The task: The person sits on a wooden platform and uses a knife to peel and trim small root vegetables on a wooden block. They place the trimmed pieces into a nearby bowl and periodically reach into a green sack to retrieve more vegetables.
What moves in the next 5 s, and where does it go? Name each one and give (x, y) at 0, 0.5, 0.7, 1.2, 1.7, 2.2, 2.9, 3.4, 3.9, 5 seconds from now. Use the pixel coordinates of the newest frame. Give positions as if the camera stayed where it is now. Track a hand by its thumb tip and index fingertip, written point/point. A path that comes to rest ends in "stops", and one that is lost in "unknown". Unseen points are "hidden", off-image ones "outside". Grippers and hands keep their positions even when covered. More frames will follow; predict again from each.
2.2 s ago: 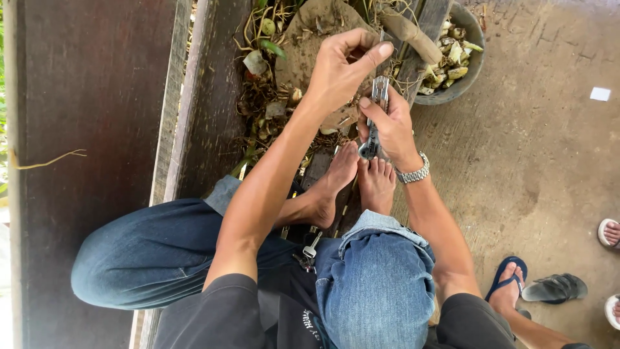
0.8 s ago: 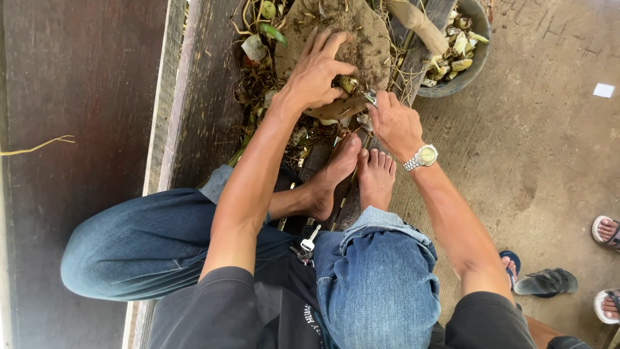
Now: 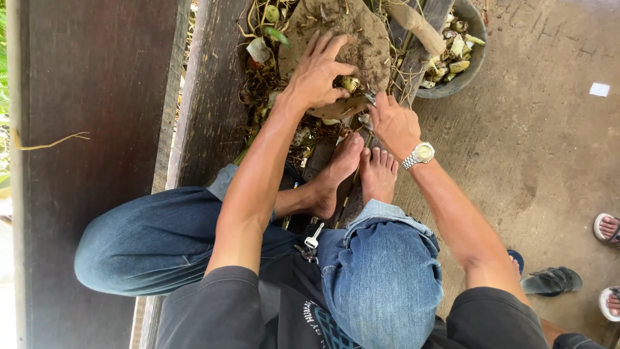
folding knife with metal handle: (370, 98) (379, 107) (379, 109) (375, 107) (371, 106) (373, 104) (370, 107) (371, 103) (383, 99) (380, 105)
left hand: (346, 96)/(354, 78) (350, 99)/(357, 82) (350, 99)/(356, 83) (344, 97)/(356, 78) (346, 98)/(357, 80) (348, 100)/(354, 81) (344, 91)/(353, 85) (344, 88)/(353, 87) (347, 83)/(352, 75) (356, 96)/(348, 90)
right hand: (370, 105)/(379, 105) (376, 114)/(387, 117) (376, 115)/(387, 118) (373, 114)/(381, 115) (369, 111)/(379, 111) (373, 108)/(382, 111) (369, 111)/(379, 109) (376, 106)/(383, 110) (379, 103)/(385, 115) (372, 109)/(377, 119)

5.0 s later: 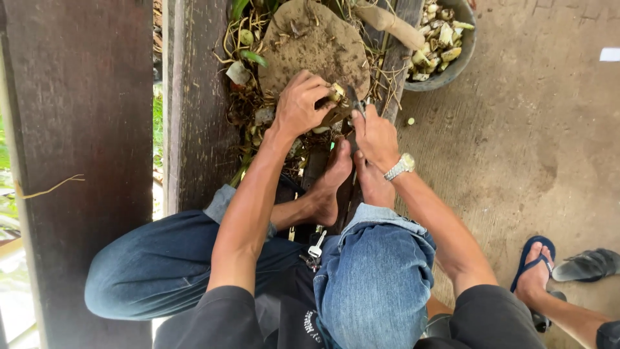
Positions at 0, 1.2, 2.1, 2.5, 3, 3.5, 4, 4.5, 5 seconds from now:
folding knife with metal handle: (359, 108) (351, 93) (385, 83) (342, 101) (339, 98) (336, 94) (362, 114) (344, 131) (362, 100)
small root vegetable: (334, 93) (333, 93) (308, 87) (315, 90) (313, 91) (315, 88) (301, 77) (318, 71) (341, 96)
left hand: (334, 103)/(325, 99) (318, 101)/(316, 75) (313, 95)/(311, 79) (321, 92)/(313, 90) (319, 94)/(311, 95) (321, 92)/(312, 94) (296, 68)/(297, 85) (326, 78)/(314, 82) (344, 97)/(337, 88)
right hand: (351, 114)/(360, 121) (322, 99)/(346, 94) (378, 83)/(380, 93) (333, 108)/(349, 107) (333, 104)/(346, 107) (331, 100)/(344, 108) (350, 119)/(363, 125) (339, 136)/(353, 132) (353, 108)/(366, 111)

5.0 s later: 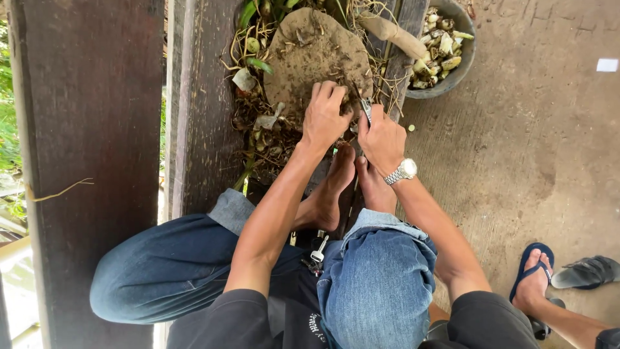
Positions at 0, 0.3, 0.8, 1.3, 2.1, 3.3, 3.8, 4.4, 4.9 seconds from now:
small root vegetable: (346, 103) (345, 101) (344, 100) (330, 92) (320, 76) (338, 89) (340, 90) (344, 86) (343, 92)
left hand: (349, 104)/(342, 96) (348, 107)/(343, 95) (346, 106)/(337, 101) (338, 100)/(331, 94) (327, 79)/(319, 58) (344, 94)/(335, 92) (339, 94)/(337, 88) (340, 95)/(336, 85) (342, 94)/(332, 73)
right hand: (358, 115)/(371, 118) (353, 116)/(366, 119) (353, 114)/(366, 118) (355, 119)/(368, 126) (364, 113)/(374, 132) (350, 111)/(361, 108) (350, 112)/(362, 111) (350, 109)/(362, 112) (347, 117)/(360, 119)

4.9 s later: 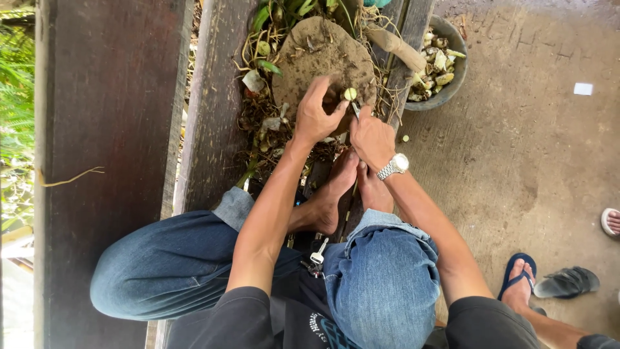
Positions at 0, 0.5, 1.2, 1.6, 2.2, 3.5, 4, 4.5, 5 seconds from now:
folding knife with metal handle: (356, 111) (355, 107) (356, 122) (354, 125) (364, 131) (356, 114) (354, 114) (365, 115) (360, 112)
small root vegetable: (348, 95) (331, 89) (311, 100) (314, 100) (322, 102) (336, 98) stops
left hand: (346, 97)/(339, 77) (332, 87)/(330, 79) (316, 104)/(312, 96) (317, 93)/(309, 99) (325, 109)/(323, 100) (336, 109)/(336, 90) (339, 110)/(335, 93) (335, 107)/(336, 88) (337, 108)/(332, 79)
right hand: (349, 120)/(361, 123) (348, 117)/(360, 121) (345, 126)/(356, 131) (345, 130)/(353, 135) (356, 136)/(367, 128) (352, 118)/(364, 120) (352, 121)/(363, 118) (359, 118)/(370, 125) (355, 115)/(365, 109)

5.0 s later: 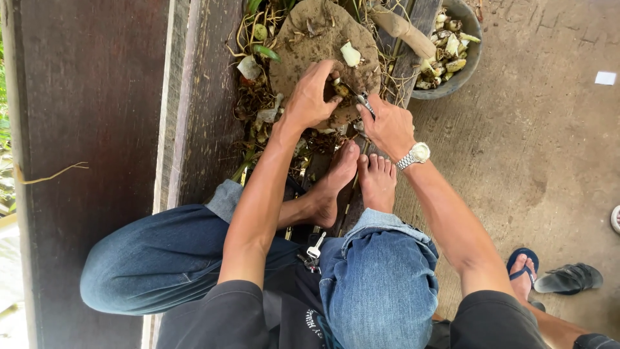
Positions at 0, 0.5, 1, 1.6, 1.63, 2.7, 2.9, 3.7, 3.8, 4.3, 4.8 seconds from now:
folding knife with metal handle: (365, 103) (364, 107) (358, 112) (357, 109) (357, 110) (386, 104) (384, 106) (380, 111) (381, 111) (381, 115) (386, 108)
small root vegetable: (341, 88) (343, 92) (341, 91) (340, 90) (342, 92) (341, 101) stops
pale cut root half: (351, 54) (351, 54) (351, 54) (351, 54) (351, 54) hidden hidden (349, 81) stops
left hand: (341, 98)/(336, 67) (342, 97)/(338, 87) (330, 91)/(336, 87) (331, 92)/(337, 86) (331, 92)/(337, 86) (348, 83)/(349, 74) (341, 82)/(346, 84) (356, 95)/(348, 76) (359, 96)/(353, 75) (359, 76)/(353, 76) (352, 94)/(352, 71)
right hand: (360, 106)/(371, 100) (360, 110)/(370, 105) (353, 115)/(363, 109) (354, 115)/(366, 105) (354, 115)/(366, 105) (378, 102)/(388, 114) (376, 103)/(387, 116) (373, 109)/(381, 120) (373, 108)/(382, 118) (374, 112)/(382, 123) (379, 107)/(388, 118)

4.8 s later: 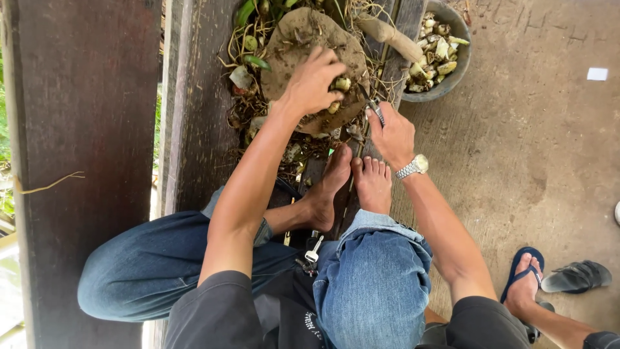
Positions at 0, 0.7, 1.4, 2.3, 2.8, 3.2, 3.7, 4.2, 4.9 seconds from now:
folding knife with metal handle: (376, 111) (364, 107) (363, 109) (362, 107) (367, 119) (364, 110) (363, 108) (374, 108) (368, 102)
right hand: (369, 110)/(379, 120) (358, 110)/(372, 114) (359, 111)/(371, 119) (357, 111)/(370, 116) (364, 120)/(373, 121) (361, 113)/(371, 106) (361, 113)/(371, 111) (367, 111)/(381, 123) (363, 106)/(378, 114)

